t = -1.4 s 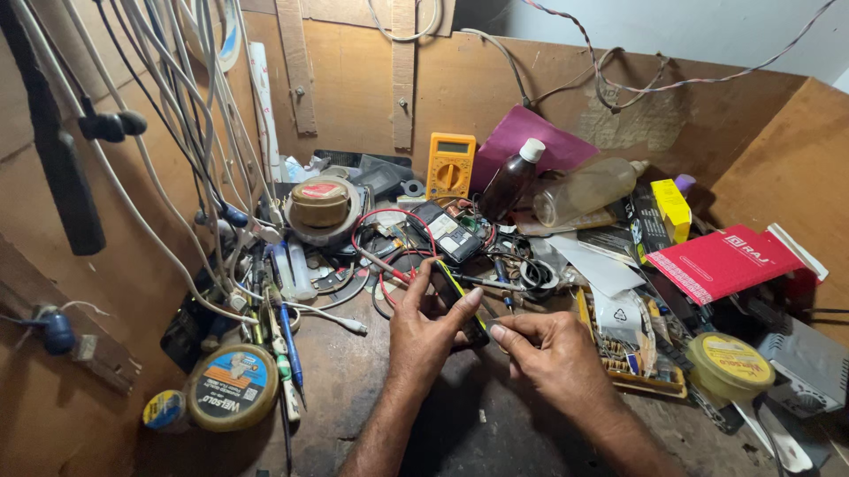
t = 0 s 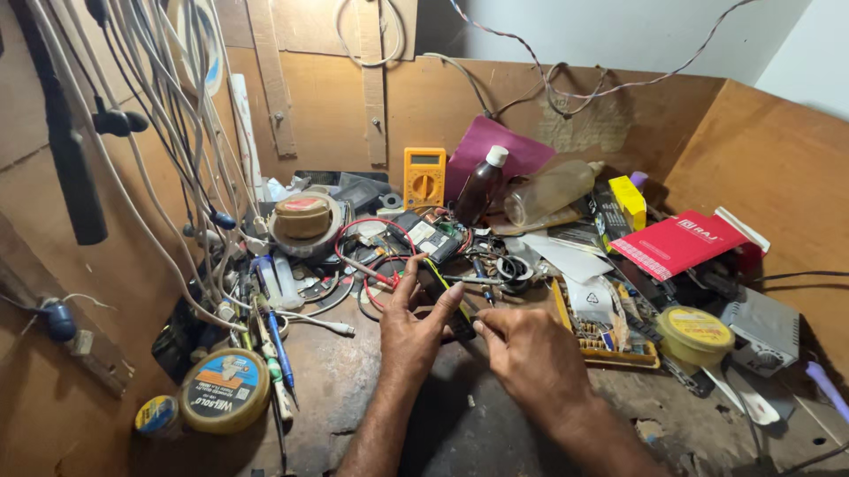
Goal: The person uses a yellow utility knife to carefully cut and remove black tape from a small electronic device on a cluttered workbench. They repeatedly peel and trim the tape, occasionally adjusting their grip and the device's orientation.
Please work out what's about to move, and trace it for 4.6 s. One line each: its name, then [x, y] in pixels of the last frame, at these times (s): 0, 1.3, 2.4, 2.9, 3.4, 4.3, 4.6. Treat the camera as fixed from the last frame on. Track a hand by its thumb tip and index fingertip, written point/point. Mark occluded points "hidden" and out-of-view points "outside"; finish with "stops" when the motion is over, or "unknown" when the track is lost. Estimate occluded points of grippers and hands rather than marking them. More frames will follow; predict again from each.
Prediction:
left hand: [460, 288]/[422, 250] [445, 278]/[421, 252] stops
right hand: [480, 327]/[480, 321] [484, 328]/[483, 329] [473, 322]/[476, 300] [473, 320]/[474, 323] [476, 329]/[476, 305] [480, 326]/[491, 311] [460, 328]/[480, 321]

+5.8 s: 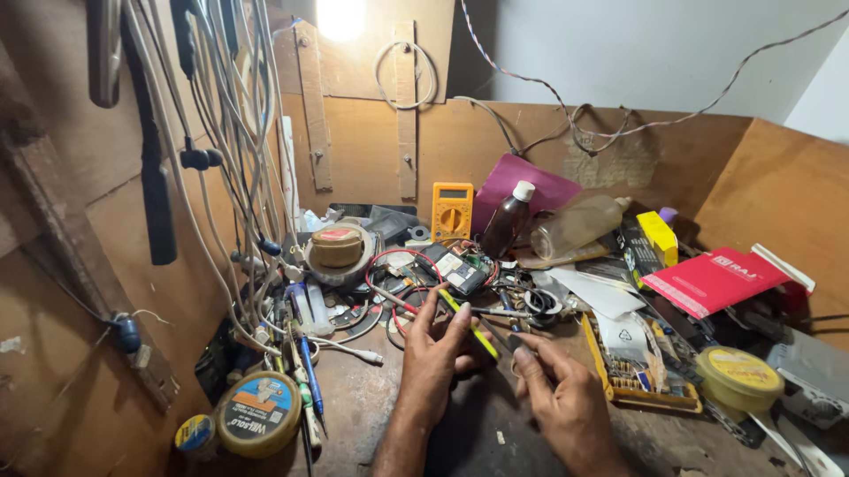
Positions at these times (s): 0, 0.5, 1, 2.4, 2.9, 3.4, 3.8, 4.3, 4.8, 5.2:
small grey pry tool: [515, 344] [513, 350] [501, 349] [497, 340] [502, 330] [495, 340] [495, 332] [491, 336] [499, 328] [489, 330]
left hand: [464, 311]/[442, 284] [451, 318]/[460, 309] [451, 319]/[456, 307] [474, 311]/[458, 285] [476, 306]/[458, 275] stops
right hand: [519, 354]/[517, 340] [513, 357]/[515, 355] [499, 356]/[504, 365] [502, 353]/[501, 328] [506, 334]/[502, 316] [500, 348]/[495, 329] [501, 343]/[496, 321] [496, 344]/[491, 321] [506, 341]/[502, 318] [494, 341]/[487, 317]

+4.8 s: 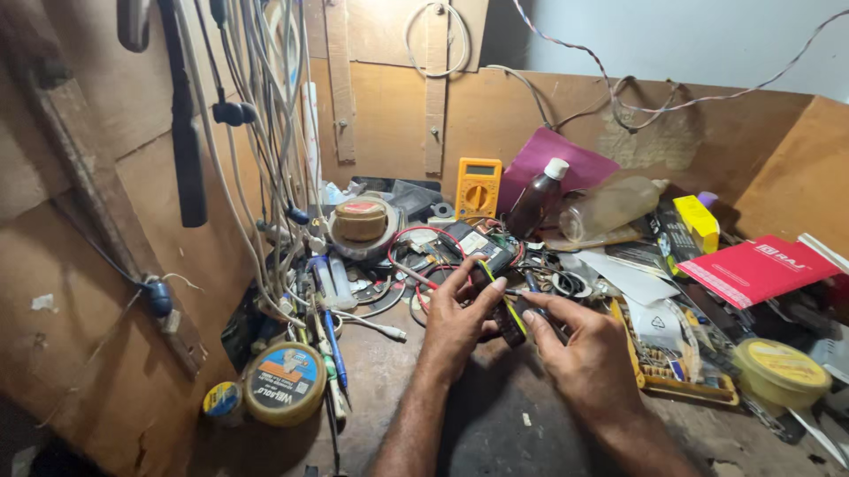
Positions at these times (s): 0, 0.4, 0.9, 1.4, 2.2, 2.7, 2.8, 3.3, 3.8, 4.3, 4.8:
small grey pry tool: [525, 310] [517, 312] [513, 317] [518, 320] [515, 319] [518, 317] [517, 316] [518, 314] [518, 313] [510, 297] [502, 295]
left hand: [500, 284]/[485, 255] [495, 282]/[485, 258] [496, 282]/[485, 259] [497, 283]/[488, 260] [493, 284]/[486, 260] [495, 283]/[484, 261] [493, 282]/[486, 259] [490, 283]/[480, 261] [493, 281]/[479, 259] [482, 276]/[483, 263] [484, 276]/[483, 257]
right hand: [533, 324]/[529, 301] [522, 323]/[515, 298] [518, 331]/[516, 306] [522, 332]/[523, 307] [519, 324]/[512, 303] [518, 319]/[515, 301] [517, 320]/[509, 303] [516, 326]/[510, 305] [521, 319]/[519, 303] [513, 305]/[510, 286] [509, 304]/[506, 287]

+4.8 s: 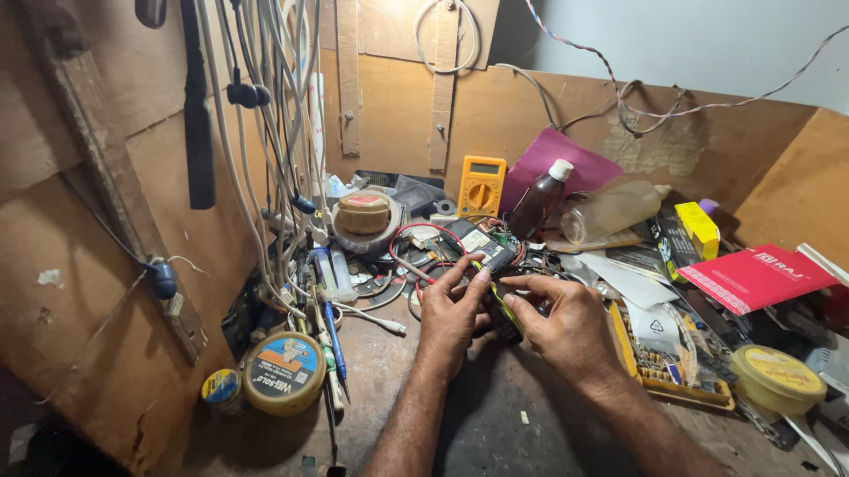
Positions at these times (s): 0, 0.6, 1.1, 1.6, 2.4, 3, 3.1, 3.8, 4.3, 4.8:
right hand: [511, 302]/[508, 285] [507, 299]/[505, 278] [506, 298]/[501, 292] [509, 317]/[499, 287] [509, 313]/[499, 286] [508, 290]/[509, 278] [501, 288]/[502, 270] [497, 287]/[497, 278] [502, 291]/[500, 290] [498, 298]/[492, 280]

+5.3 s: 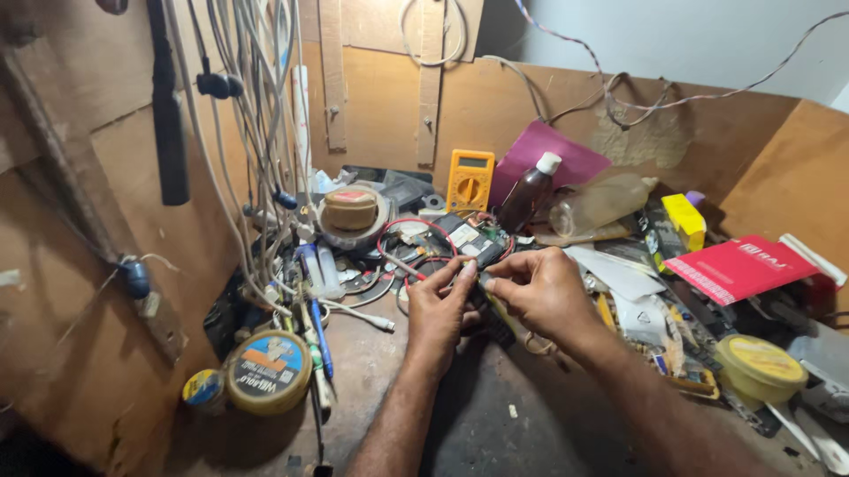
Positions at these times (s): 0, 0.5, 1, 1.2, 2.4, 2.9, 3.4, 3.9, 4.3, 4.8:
right hand: [487, 281]/[487, 275] [494, 294]/[494, 280] [491, 294]/[488, 278] [492, 314]/[483, 285] [493, 284]/[491, 267] [486, 283]/[486, 266] [487, 285]/[487, 270] stops

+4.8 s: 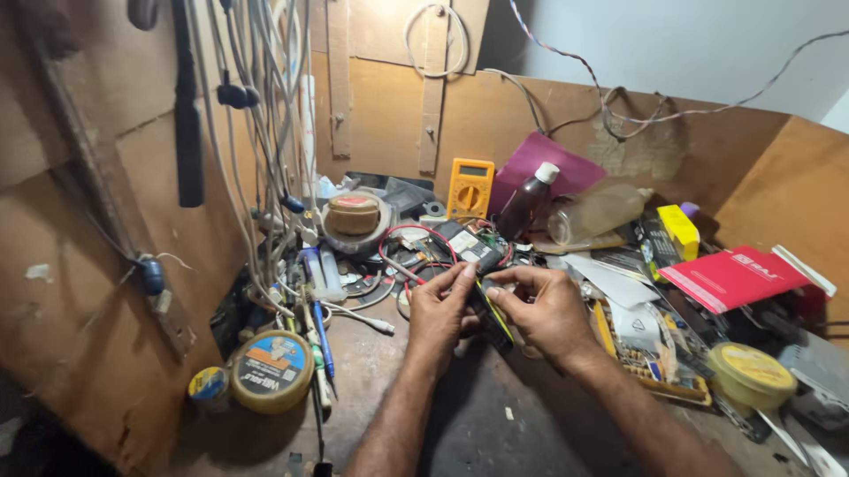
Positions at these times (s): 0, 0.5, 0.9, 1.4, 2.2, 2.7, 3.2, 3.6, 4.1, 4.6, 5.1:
yellow and black mobile phone: [491, 311] [492, 313] [483, 304] [489, 308] [482, 302] [477, 295] [489, 299] [519, 314] [513, 299] [510, 296] [507, 295]
small grey pry tool: [488, 286] [489, 289] [491, 292] [493, 295] [499, 312] [536, 314] [538, 308] [552, 319] [539, 302] stops
left hand: [470, 269]/[479, 265] [476, 275]/[482, 266] [475, 276]/[478, 267] [479, 275]/[484, 265] [486, 283]/[473, 258] [464, 272]/[456, 254] [481, 290]/[459, 266] [521, 330]/[519, 285] [519, 319]/[510, 275] [516, 314]/[504, 279] [515, 313]/[500, 276]
right hand: [490, 294]/[487, 288] [494, 295]/[495, 282] [492, 314]/[486, 286] [495, 303]/[493, 279] [504, 325]/[503, 300] [539, 327]/[538, 311] [527, 316]/[524, 321] [538, 324]/[532, 327] [543, 313]/[530, 311] [542, 311]/[535, 302] [538, 312]/[532, 304]

